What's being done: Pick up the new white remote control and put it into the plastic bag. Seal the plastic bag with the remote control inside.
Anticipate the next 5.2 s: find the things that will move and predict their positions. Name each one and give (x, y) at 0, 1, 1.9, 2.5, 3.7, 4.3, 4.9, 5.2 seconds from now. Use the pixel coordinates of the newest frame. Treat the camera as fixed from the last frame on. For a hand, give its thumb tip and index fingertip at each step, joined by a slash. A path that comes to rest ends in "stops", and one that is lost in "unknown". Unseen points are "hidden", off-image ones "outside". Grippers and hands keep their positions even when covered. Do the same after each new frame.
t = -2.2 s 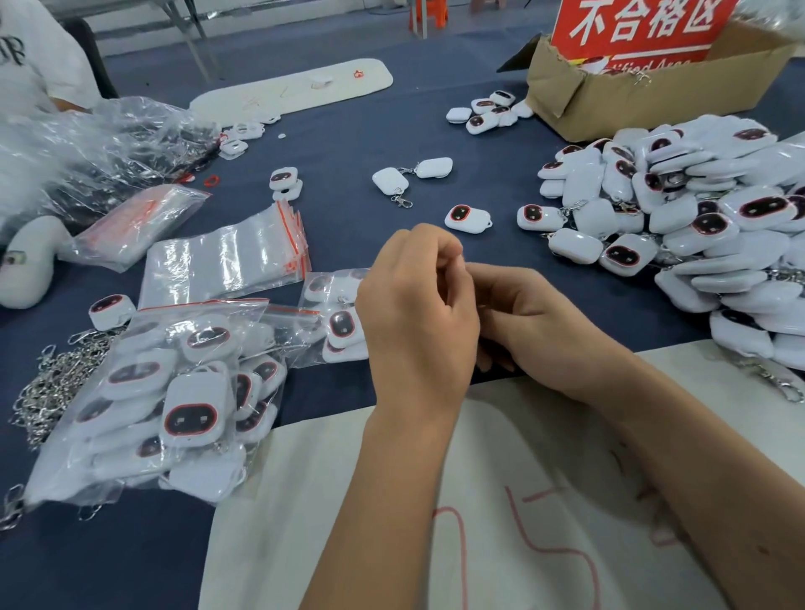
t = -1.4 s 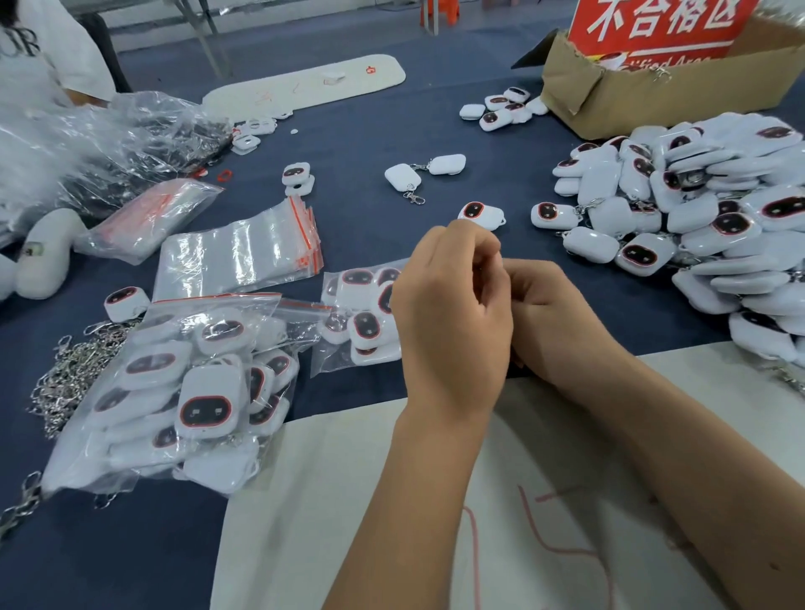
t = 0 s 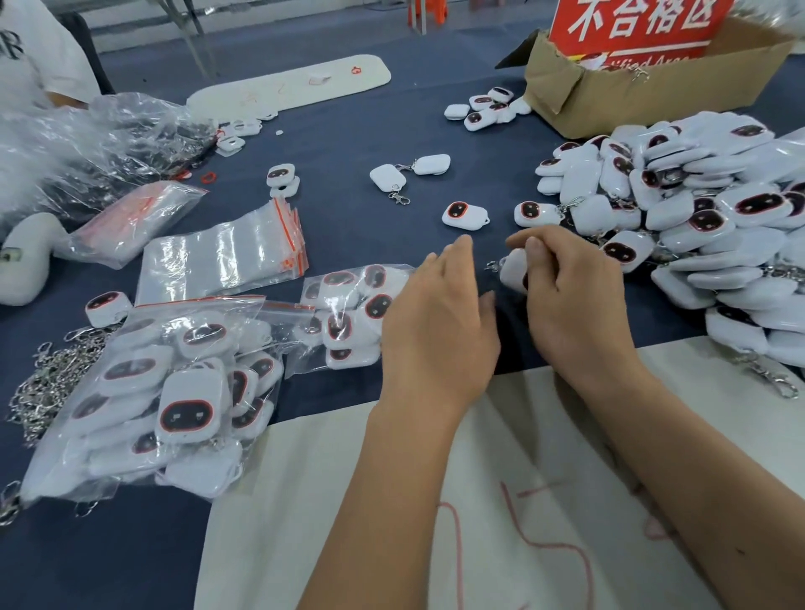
white keychain remote control: (517, 269) (464, 258) (466, 268) (469, 254) (465, 269) (464, 270) (470, 273) (469, 278)
left hand: (480, 291)/(458, 238) (451, 247)/(436, 242) (427, 261)/(448, 250) (467, 265)/(462, 242) (451, 254)/(451, 271) (449, 255)/(451, 267) (454, 258)/(454, 273) (454, 259)/(451, 278)
right hand: (539, 239)/(513, 244) (471, 273)/(463, 292) (478, 268)/(463, 312) (469, 265)/(447, 263) (478, 265)/(457, 269) (477, 268)/(458, 269) (474, 263)/(464, 273) (472, 265)/(460, 276)

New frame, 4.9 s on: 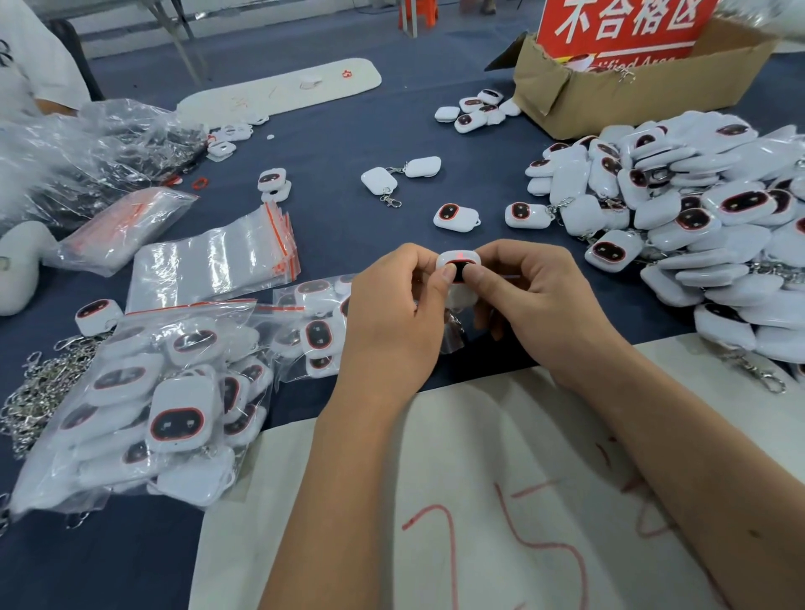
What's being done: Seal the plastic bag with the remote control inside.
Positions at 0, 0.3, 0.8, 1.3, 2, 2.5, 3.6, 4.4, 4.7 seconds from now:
clear zip bag of white remotes: (332, 327) (332, 327) (332, 327) (332, 327) (327, 326) (315, 332) (315, 333) (395, 294) (433, 321)
white keychain remote control: (459, 275) (459, 280) (455, 273) (460, 275) (467, 258) (466, 270) hidden hidden hidden
left hand: (445, 260)/(445, 275) (445, 261)/(443, 280) (441, 259)/(442, 280) (446, 260)/(443, 280) (444, 276)/(414, 282) (412, 271)/(413, 276) (422, 260)/(432, 248) (354, 259)/(365, 247) (368, 244)/(378, 299)
right hand: (465, 264)/(455, 275) (463, 267)/(451, 278) (450, 283)/(450, 293) (453, 284)/(455, 293) (477, 262)/(470, 248) (491, 247)/(482, 255) (448, 321)/(408, 317) (434, 293)/(445, 308) (493, 249)/(481, 261)

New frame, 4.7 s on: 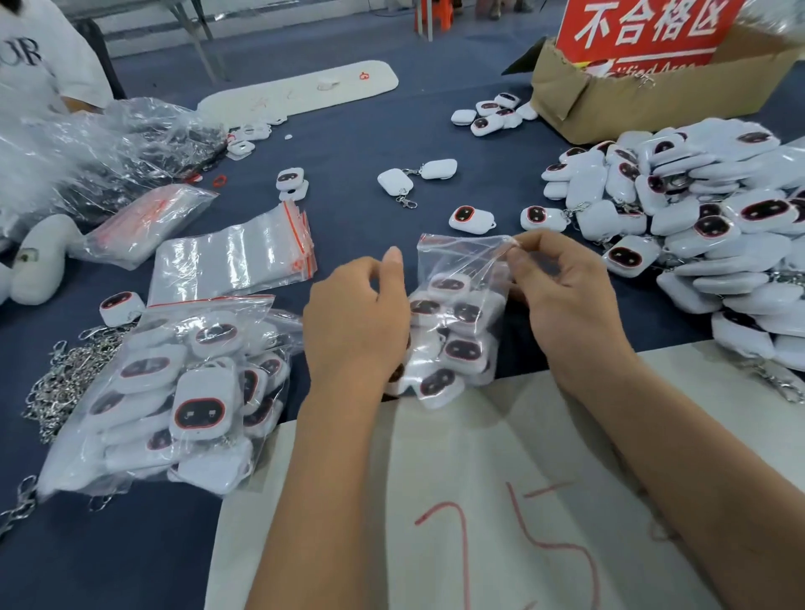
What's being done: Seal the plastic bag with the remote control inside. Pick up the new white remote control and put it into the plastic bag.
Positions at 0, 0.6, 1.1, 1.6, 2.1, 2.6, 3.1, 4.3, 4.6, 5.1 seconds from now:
clear zip bag of white remotes: (450, 321) (504, 312) (497, 344) (501, 370) (503, 370) (502, 382) (503, 384) (502, 380) stops
left hand: (386, 243)/(394, 298) (452, 242)/(473, 272) (438, 273)/(460, 275) (432, 289)/(443, 297) (433, 308)/(422, 289) (469, 279)/(461, 271) (490, 280)/(483, 285) (474, 284)/(469, 287) (466, 281)/(466, 286) (467, 282)/(464, 292)
right hand: (509, 251)/(498, 263) (552, 199)/(540, 179) (504, 247)/(492, 264) (520, 245)/(525, 245) (516, 244)/(513, 271) (501, 261)/(502, 277) (492, 265)/(497, 276) (500, 267)/(504, 278) (503, 264)/(505, 275) (498, 271)/(497, 279)

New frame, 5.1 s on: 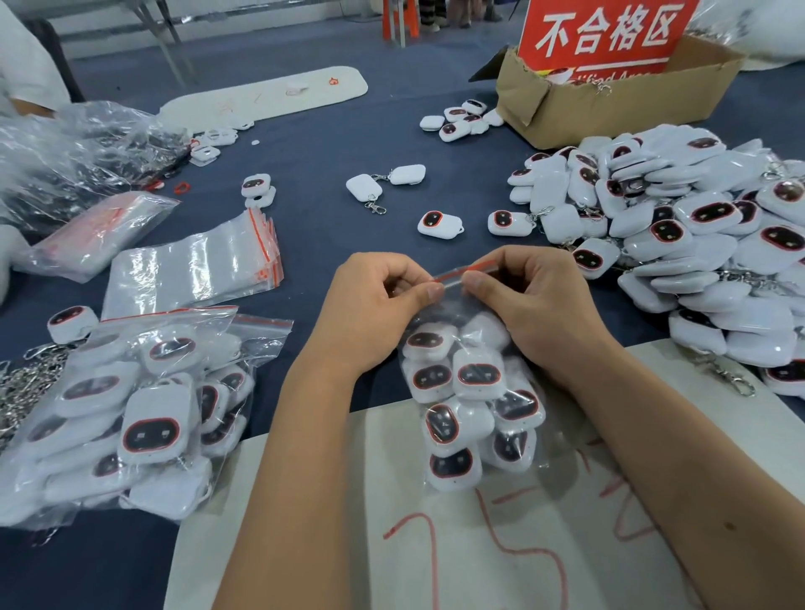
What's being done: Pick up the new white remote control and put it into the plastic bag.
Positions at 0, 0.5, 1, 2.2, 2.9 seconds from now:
clear zip bag of white remotes: (472, 381) (471, 367) (471, 360) (442, 329) (327, 294)
left hand: (435, 287)/(432, 297) (422, 283)/(421, 289) (411, 281)/(413, 287) (369, 251)/(381, 257) (301, 234)/(269, 231)
right hand: (464, 276)/(463, 284) (472, 266)/(472, 276) (479, 259)/(478, 272) (480, 244)/(478, 249) (318, 242)/(348, 259)

